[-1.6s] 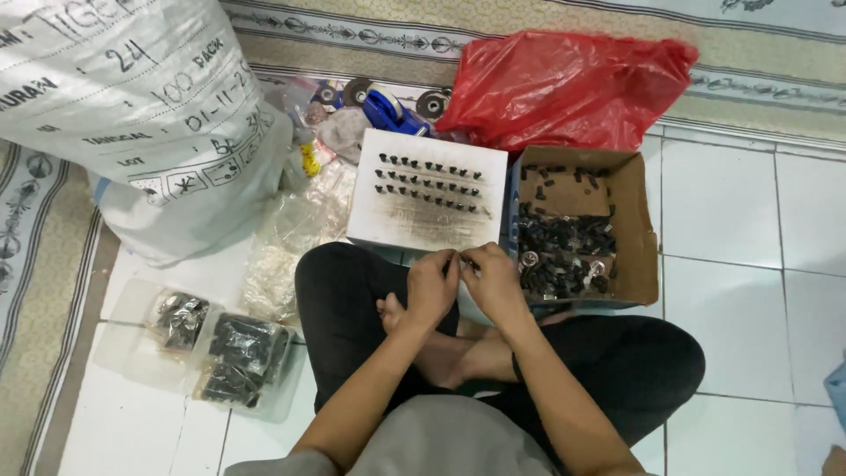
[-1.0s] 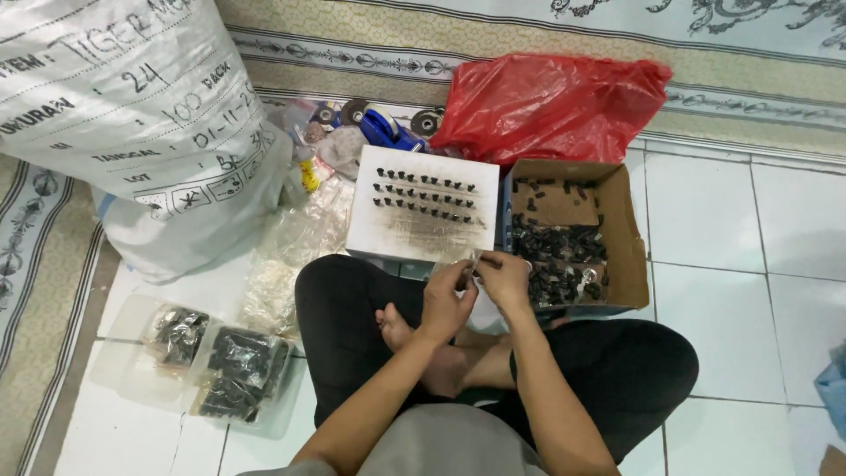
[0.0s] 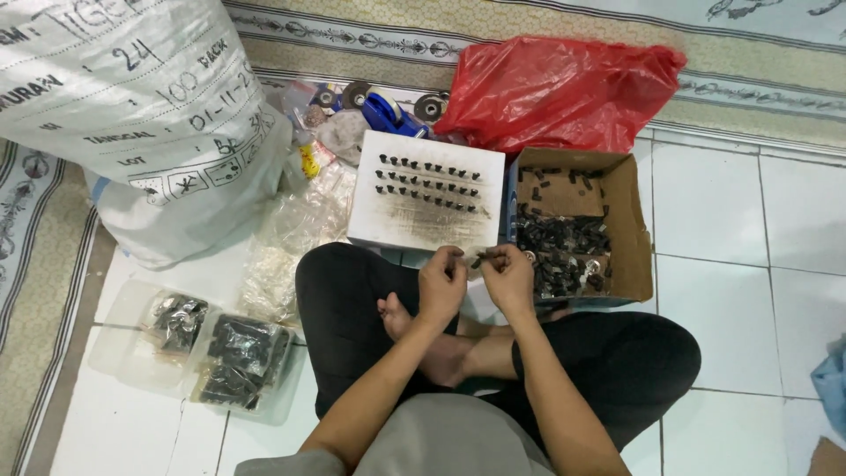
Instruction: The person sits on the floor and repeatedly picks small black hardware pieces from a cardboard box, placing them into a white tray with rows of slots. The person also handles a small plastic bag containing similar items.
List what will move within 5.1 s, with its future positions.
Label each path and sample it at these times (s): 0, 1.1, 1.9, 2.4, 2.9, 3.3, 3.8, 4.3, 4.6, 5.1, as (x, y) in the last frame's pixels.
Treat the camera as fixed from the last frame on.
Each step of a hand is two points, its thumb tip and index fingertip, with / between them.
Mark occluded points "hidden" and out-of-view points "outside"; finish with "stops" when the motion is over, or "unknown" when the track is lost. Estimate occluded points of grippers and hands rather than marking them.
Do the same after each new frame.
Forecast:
small clear plastic bag: (472, 262) (428, 252) (434, 249) (434, 248) (424, 232) (421, 231) (423, 227) (427, 229) (431, 236) (440, 236)
bunch of small black pieces: (473, 193) (473, 193) (473, 193) (473, 193) (473, 193) (474, 197) (479, 177) (442, 218) (439, 227) hidden
left hand: (458, 261)/(461, 253) (412, 241)/(413, 240) (422, 241)/(422, 236) (431, 258)/(422, 244) (410, 234)/(406, 226) (407, 233)/(402, 227) (409, 228)/(403, 223) (422, 223)/(423, 220) (425, 231)/(429, 221) (421, 231)/(424, 221)
right hand: (485, 264)/(488, 255) (444, 274)/(442, 272) (443, 252)/(442, 241) (454, 243)/(453, 236) (473, 217)/(487, 189) (468, 204)/(469, 190) (477, 181)/(475, 172) (434, 222)/(435, 210) (436, 234)/(437, 226) (454, 227)/(455, 217)

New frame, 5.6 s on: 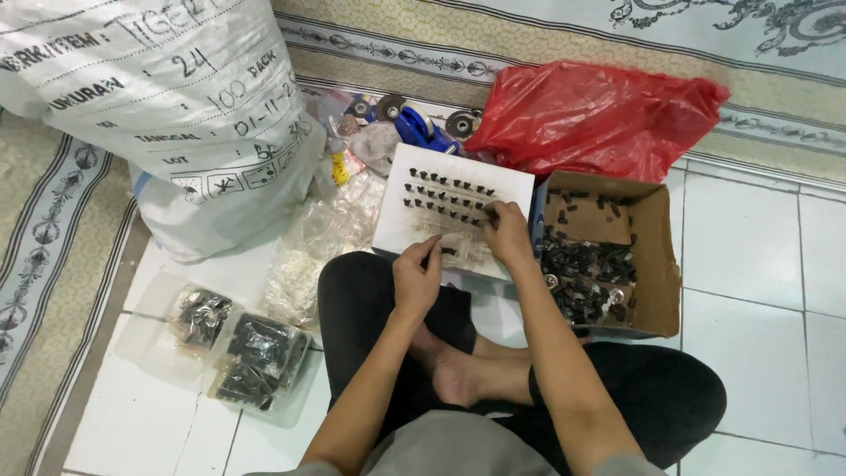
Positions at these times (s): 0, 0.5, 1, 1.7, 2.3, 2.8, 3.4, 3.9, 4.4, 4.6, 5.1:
small clear plastic bag: (453, 247) (454, 245) (447, 251) (445, 246) (441, 245) stops
bunch of small black pieces: (490, 214) (494, 193) (452, 238) hidden hidden hidden hidden hidden hidden hidden hidden
bunch of small black pieces: (476, 205) (476, 205) (476, 205) (476, 205) (487, 192) (485, 190) (485, 183) (454, 227) (453, 239) hidden hidden
left hand: (437, 244)/(441, 235) (437, 240)/(439, 231) (441, 236)/(443, 229) (427, 241)/(428, 233) stops
right hand: (486, 225)/(487, 206) (493, 193)/(490, 186) (451, 243)/(445, 230) (473, 238)/(485, 197) (488, 200)/(488, 182) (486, 196)/(484, 187) (484, 188)/(484, 181) (448, 228)/(449, 219) (453, 236)/(453, 229) (475, 211)/(486, 201) (468, 202)/(473, 196)

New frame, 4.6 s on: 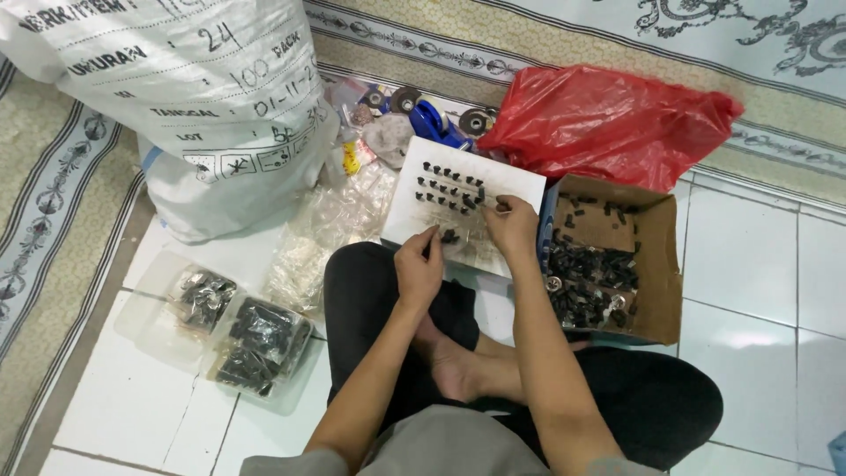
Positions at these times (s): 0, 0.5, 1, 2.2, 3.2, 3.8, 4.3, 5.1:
bunch of small black pieces: (471, 200) (482, 196) (487, 205) (472, 207) (467, 223) hidden hidden hidden
right hand: (486, 208)/(497, 199) (479, 200)/(484, 194) (479, 211)/(484, 200) (465, 212)/(467, 201) (457, 227)/(458, 222) (471, 227)/(476, 210) (472, 231)/(476, 210) (490, 208)/(500, 193)

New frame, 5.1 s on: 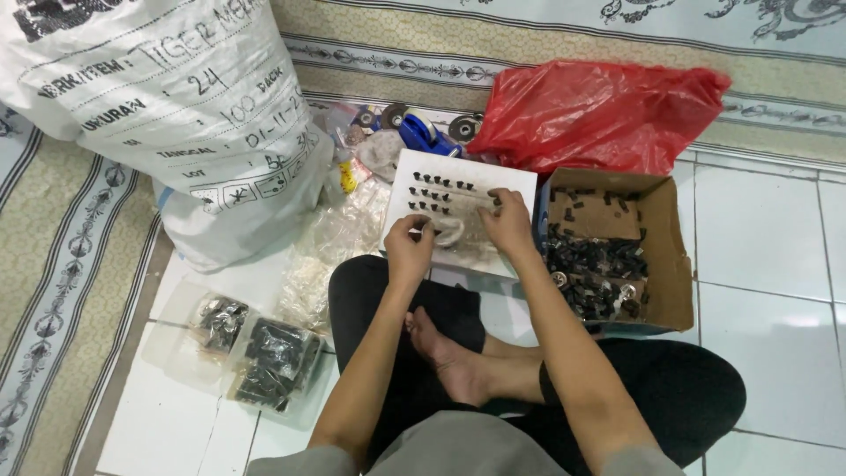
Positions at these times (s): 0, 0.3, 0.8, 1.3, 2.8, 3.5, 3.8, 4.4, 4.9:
small clear plastic bag: (447, 230) (448, 236) (441, 237) (433, 235) (437, 235) (432, 234) (423, 238) stops
bunch of small black pieces: (465, 185) (463, 188) (447, 219) hidden hidden hidden hidden hidden hidden
bunch of small black pieces: (440, 196) (440, 196) (440, 196) (440, 196) (451, 180) hidden hidden hidden hidden
bunch of small black pieces: (424, 198) (424, 198) (424, 198) (424, 198) (424, 198) (424, 198) (424, 198) (435, 201) (423, 229)
left hand: (428, 228)/(428, 222) (431, 230)/(427, 225) (428, 218)/(426, 220) (415, 227)/(415, 228) (420, 231)/(420, 227) (414, 232)/(416, 229) (401, 232)/(402, 230) (401, 234)/(403, 231) (409, 225)/(411, 223)
right hand: (481, 211)/(489, 195) (462, 191)/(458, 181) (446, 223)/(437, 212) (457, 222)/(456, 189) (448, 182)/(443, 174) (458, 211)/(456, 201) (451, 211)/(452, 192) (430, 206)/(430, 195) (425, 235)/(414, 222)

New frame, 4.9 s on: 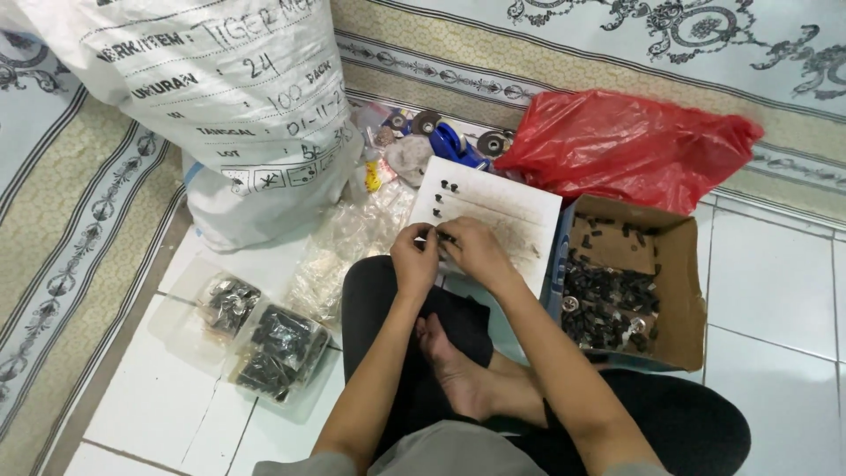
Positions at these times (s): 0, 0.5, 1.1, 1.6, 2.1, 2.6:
bunch of small black pieces: (442, 196) (442, 196) (474, 199) (451, 237) hidden hidden
right hand: (446, 243)/(437, 228) (450, 217)/(468, 178) (460, 208)/(458, 195) (446, 240)/(439, 223) (461, 219)/(459, 209) (453, 235)/(455, 235)

